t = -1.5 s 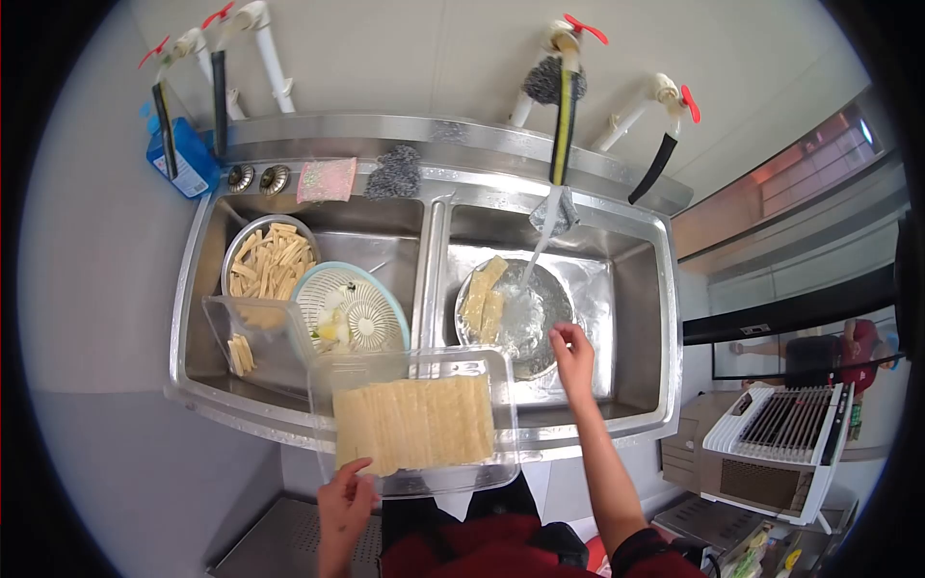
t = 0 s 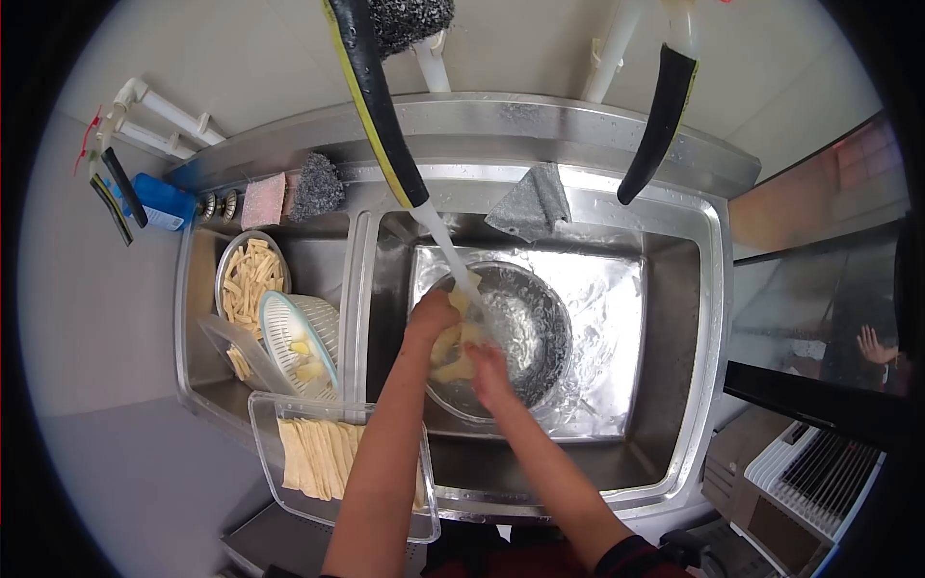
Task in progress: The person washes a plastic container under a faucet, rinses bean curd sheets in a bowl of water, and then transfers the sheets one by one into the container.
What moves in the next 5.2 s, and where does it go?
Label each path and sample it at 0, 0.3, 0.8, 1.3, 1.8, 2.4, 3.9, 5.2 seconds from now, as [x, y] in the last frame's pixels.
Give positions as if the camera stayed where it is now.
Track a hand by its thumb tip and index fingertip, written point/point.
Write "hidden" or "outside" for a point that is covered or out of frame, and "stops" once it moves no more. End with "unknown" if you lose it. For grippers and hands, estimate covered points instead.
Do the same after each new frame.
small bunch of bean curd sheets: [457, 335] [505, 339] [504, 331] [506, 357] [478, 450] [557, 417] [265, 518] [286, 510]
left hand: [456, 312]/[448, 303] [497, 313]/[489, 317] [491, 335]/[510, 334] [490, 382]/[483, 379] [463, 345]/[489, 334] [519, 367]/[549, 364] [285, 502]/[293, 492] [306, 487]/[312, 475]
right hand: [467, 345]/[465, 337] [526, 324]/[524, 319] [507, 350]/[517, 336] [511, 351]/[516, 354] [518, 429]/[527, 428] [559, 395]/[572, 401] [304, 450]/[304, 434] [304, 464]/[312, 457]

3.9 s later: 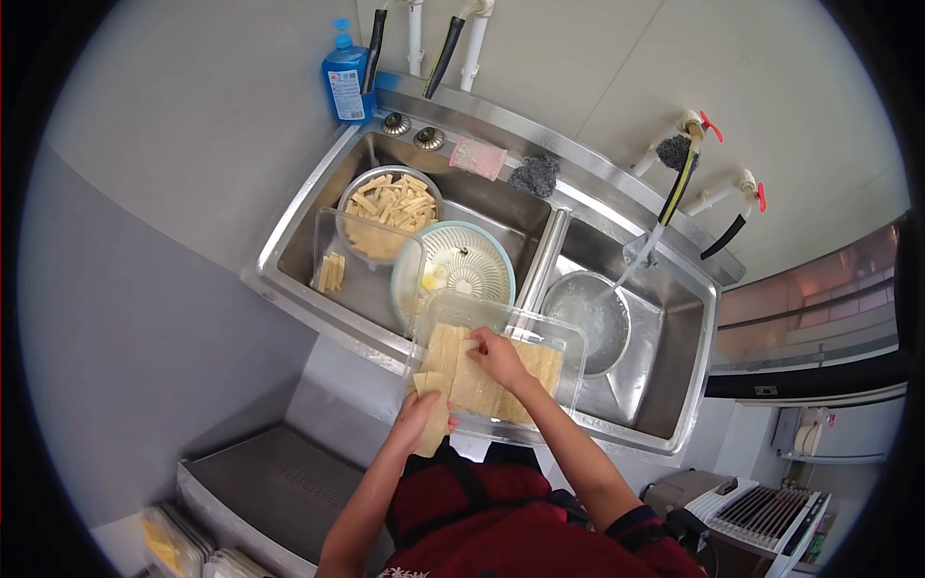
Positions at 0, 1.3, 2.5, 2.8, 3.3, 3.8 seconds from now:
small bunch of bean curd sheets: [431, 409] [472, 395] [485, 384] [494, 384] [500, 381] hidden
left hand: [445, 398]/[448, 392] [483, 381]/[486, 373] [492, 383]/[493, 374] [470, 395]/[470, 394] [493, 410]/[492, 411] [434, 369]/[428, 353]
right hand: [471, 353]/[473, 340] [494, 357]/[493, 355] [503, 353]/[507, 355] [512, 343]/[518, 339] [519, 350]/[520, 344] [565, 392]/[566, 379]

